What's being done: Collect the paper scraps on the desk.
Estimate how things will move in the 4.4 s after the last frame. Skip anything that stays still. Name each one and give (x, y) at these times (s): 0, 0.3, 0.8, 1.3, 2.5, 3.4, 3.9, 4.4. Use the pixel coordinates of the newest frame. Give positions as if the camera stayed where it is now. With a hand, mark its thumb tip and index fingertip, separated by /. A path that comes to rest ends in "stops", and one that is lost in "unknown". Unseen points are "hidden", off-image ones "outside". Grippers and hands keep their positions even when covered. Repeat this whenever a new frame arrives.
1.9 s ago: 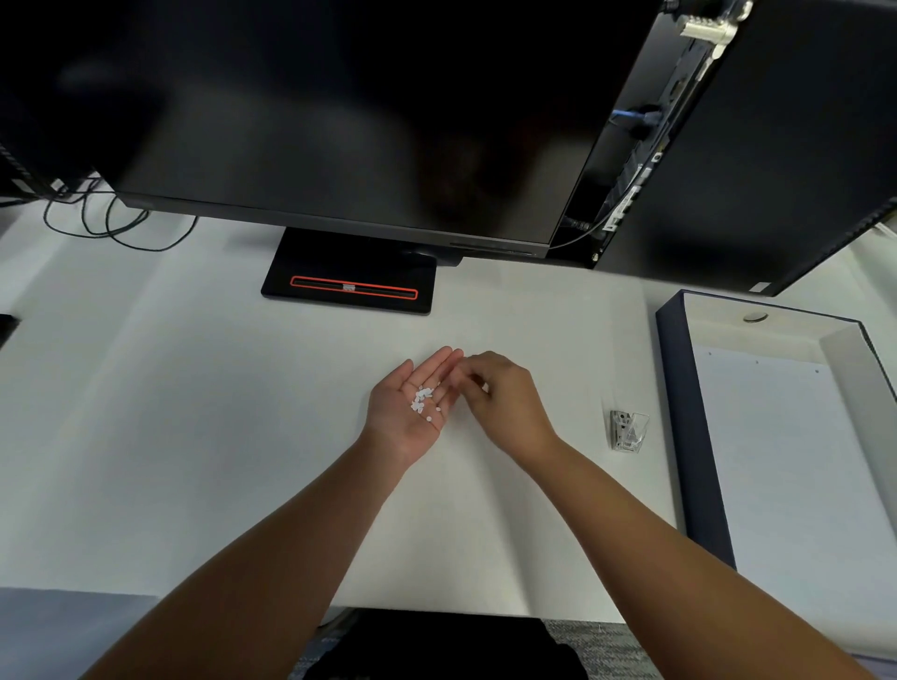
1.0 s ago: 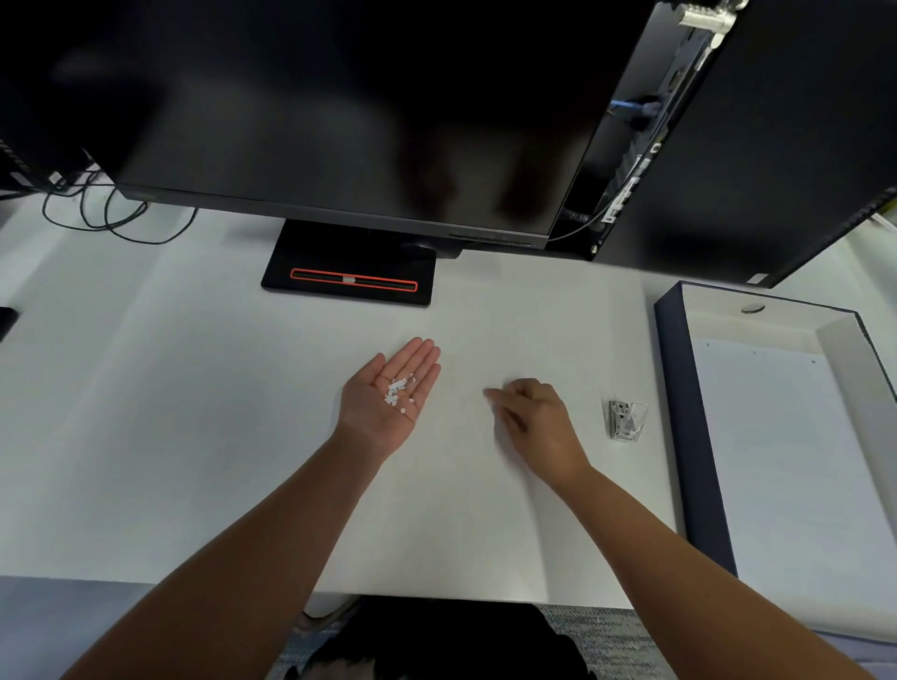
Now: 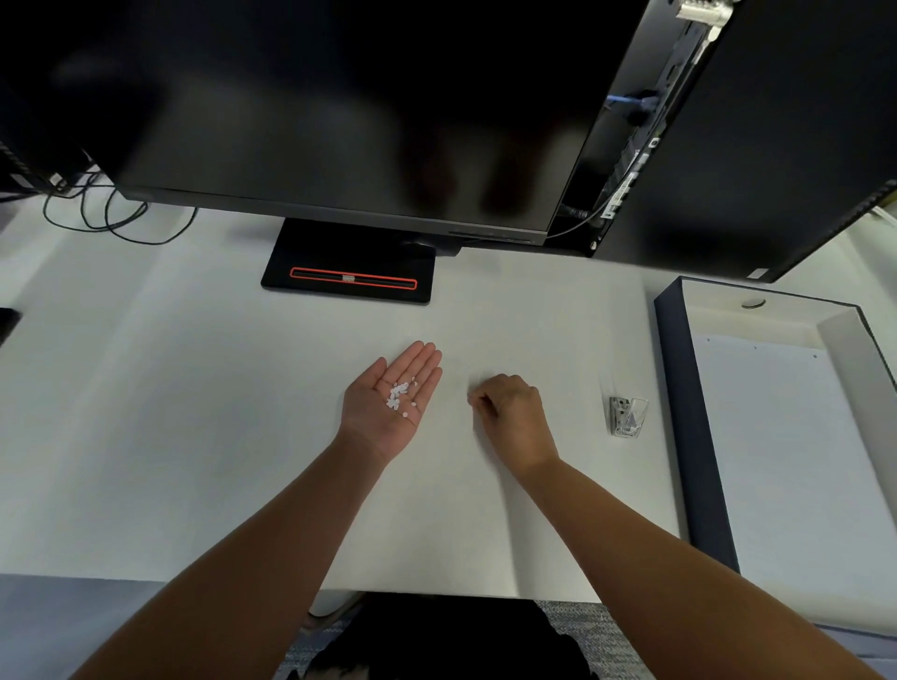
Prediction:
bunch of small white paper scraps: (398, 395) (399, 402) (423, 418) (398, 397) (399, 413) (440, 398) (404, 386) (401, 389)
left hand: (394, 363)/(430, 350) (393, 369)/(430, 358) (417, 383)/(452, 375) (395, 362)/(431, 352) (394, 379)/(432, 365) (431, 367)/(466, 351) (394, 356)/(429, 339) (391, 357)/(426, 340)
right hand: (483, 404)/(473, 408) (487, 397)/(480, 404) (455, 388)/(442, 390) (514, 386)/(495, 376) (485, 416)/(469, 400) (470, 389)/(458, 390) (503, 401)/(510, 367) (479, 404)/(486, 355)

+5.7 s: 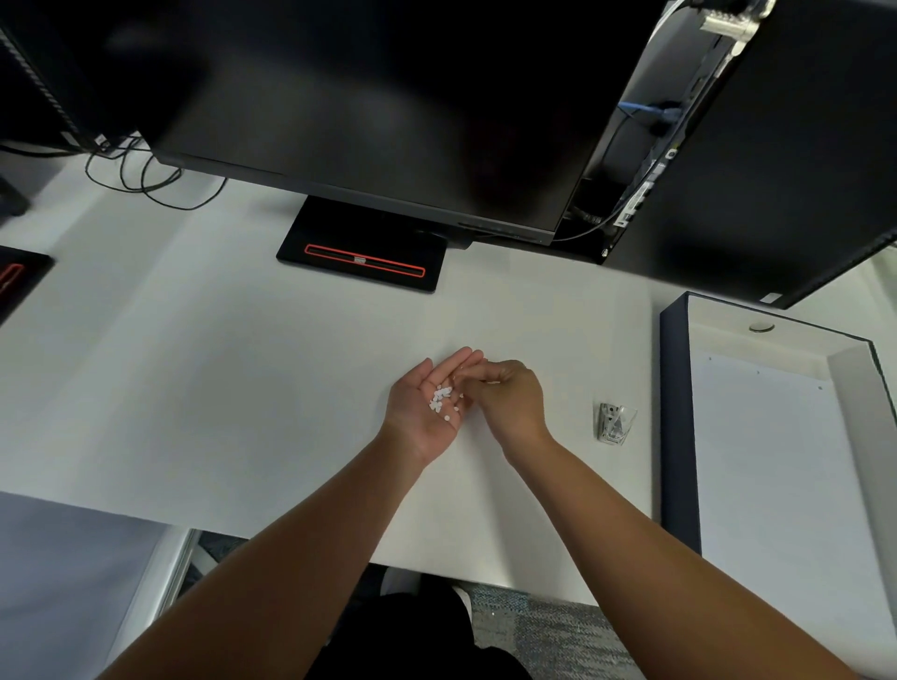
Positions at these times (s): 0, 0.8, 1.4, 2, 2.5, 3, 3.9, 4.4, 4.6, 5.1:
bunch of small white paper scraps: (442, 400) (434, 443) (363, 444) (297, 422) (290, 393) (318, 404) (325, 418) (341, 384) (352, 376) (381, 370)
left hand: (434, 367)/(474, 358) (429, 408)/(468, 401) (359, 405)/(395, 393) (295, 382)/(329, 366) (297, 357)/(327, 346) (323, 364)/(355, 360) (324, 380)/(360, 370) (339, 349)/(374, 340) (350, 342)/(385, 336) (380, 338)/(416, 329)
right hand: (458, 384)/(446, 382) (488, 414)/(483, 414) (471, 444)/(472, 414) (389, 384)/(405, 351) (397, 373)/(426, 336) (413, 406)/(416, 386) (418, 352)/(405, 337) (419, 352)/(400, 338) (407, 343)/(405, 344) (392, 366)/(385, 361)

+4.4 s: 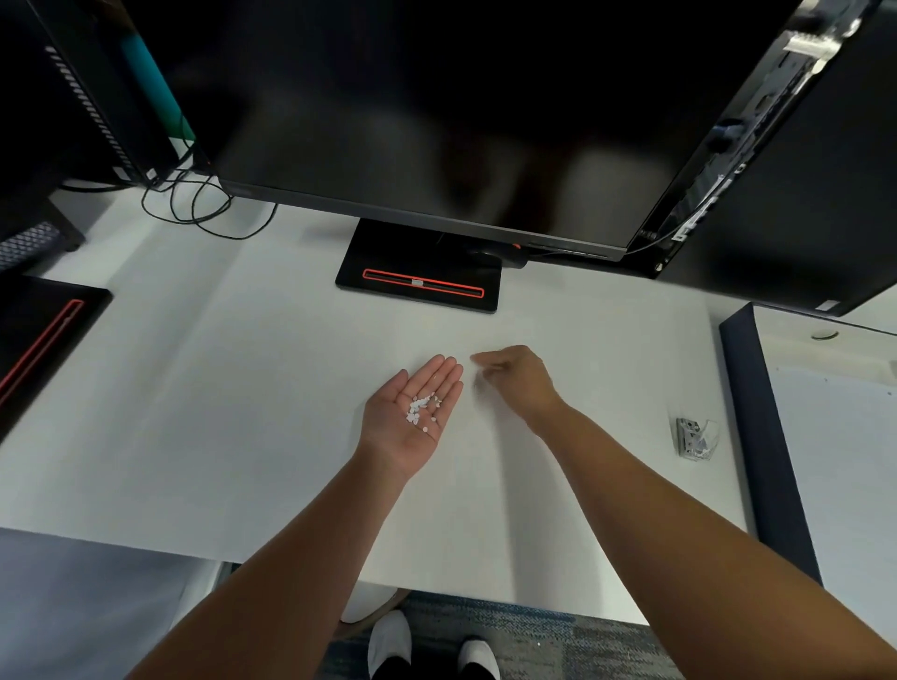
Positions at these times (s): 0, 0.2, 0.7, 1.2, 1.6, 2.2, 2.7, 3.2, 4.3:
bunch of small white paper scraps: (421, 409) (429, 400) (457, 394) (462, 408) (450, 428) (407, 518) (444, 497) (475, 484) (501, 486)
left hand: (416, 373)/(453, 363) (425, 366)/(461, 358) (453, 360)/(491, 351) (459, 373)/(495, 366) (446, 388)/(483, 381) (398, 470)/(432, 456) (438, 452)/(474, 440) (467, 443)/(503, 432) (496, 446)/(533, 436)
right hand: (490, 374)/(468, 360) (482, 365)/(478, 366) (475, 389)/(469, 385) (504, 401)/(494, 402) (521, 491)/(511, 463) (569, 464)/(561, 433) (562, 446)/(561, 413) (589, 432)/(570, 435) (614, 517)/(609, 480)

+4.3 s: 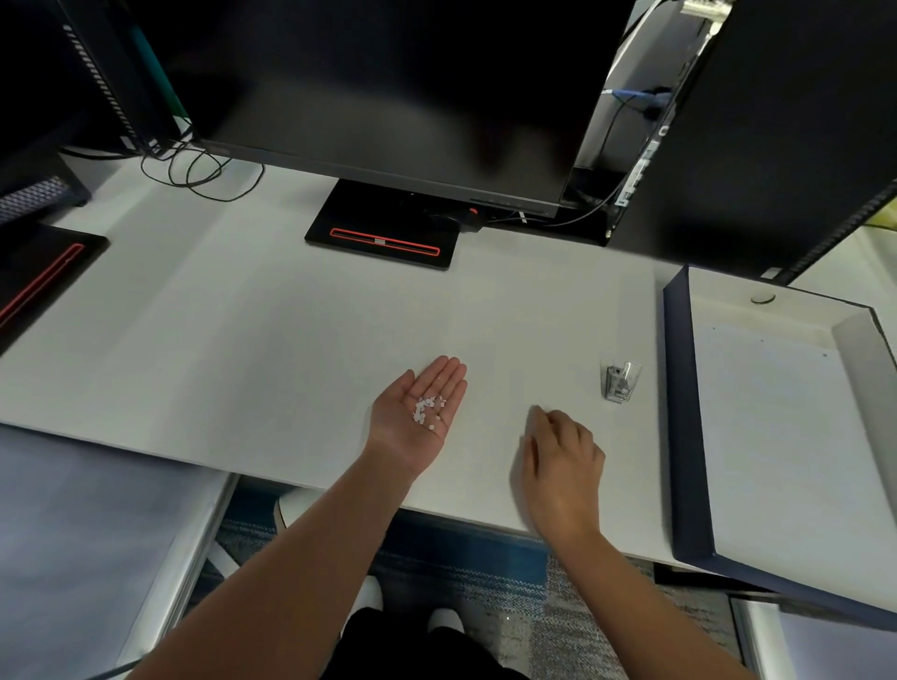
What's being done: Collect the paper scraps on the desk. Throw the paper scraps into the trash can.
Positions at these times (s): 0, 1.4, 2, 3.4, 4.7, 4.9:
bunch of small white paper scraps: (426, 408) (452, 403) (458, 403) (403, 449) (307, 571) (319, 570)
white trash can swing lid: (300, 506) (300, 506) (300, 506) (300, 506) (300, 506) (251, 516)
left hand: (424, 373)/(457, 364) (450, 368)/(485, 360) (458, 368)/(491, 361) (405, 404)/(434, 395) (300, 546)/(322, 535) (312, 549)/(333, 538)
right hand: (530, 443)/(532, 413) (535, 430)/(531, 410) (541, 431)/(521, 410) (406, 432)/(398, 431) (349, 524)/(349, 526) (352, 528)/(344, 524)

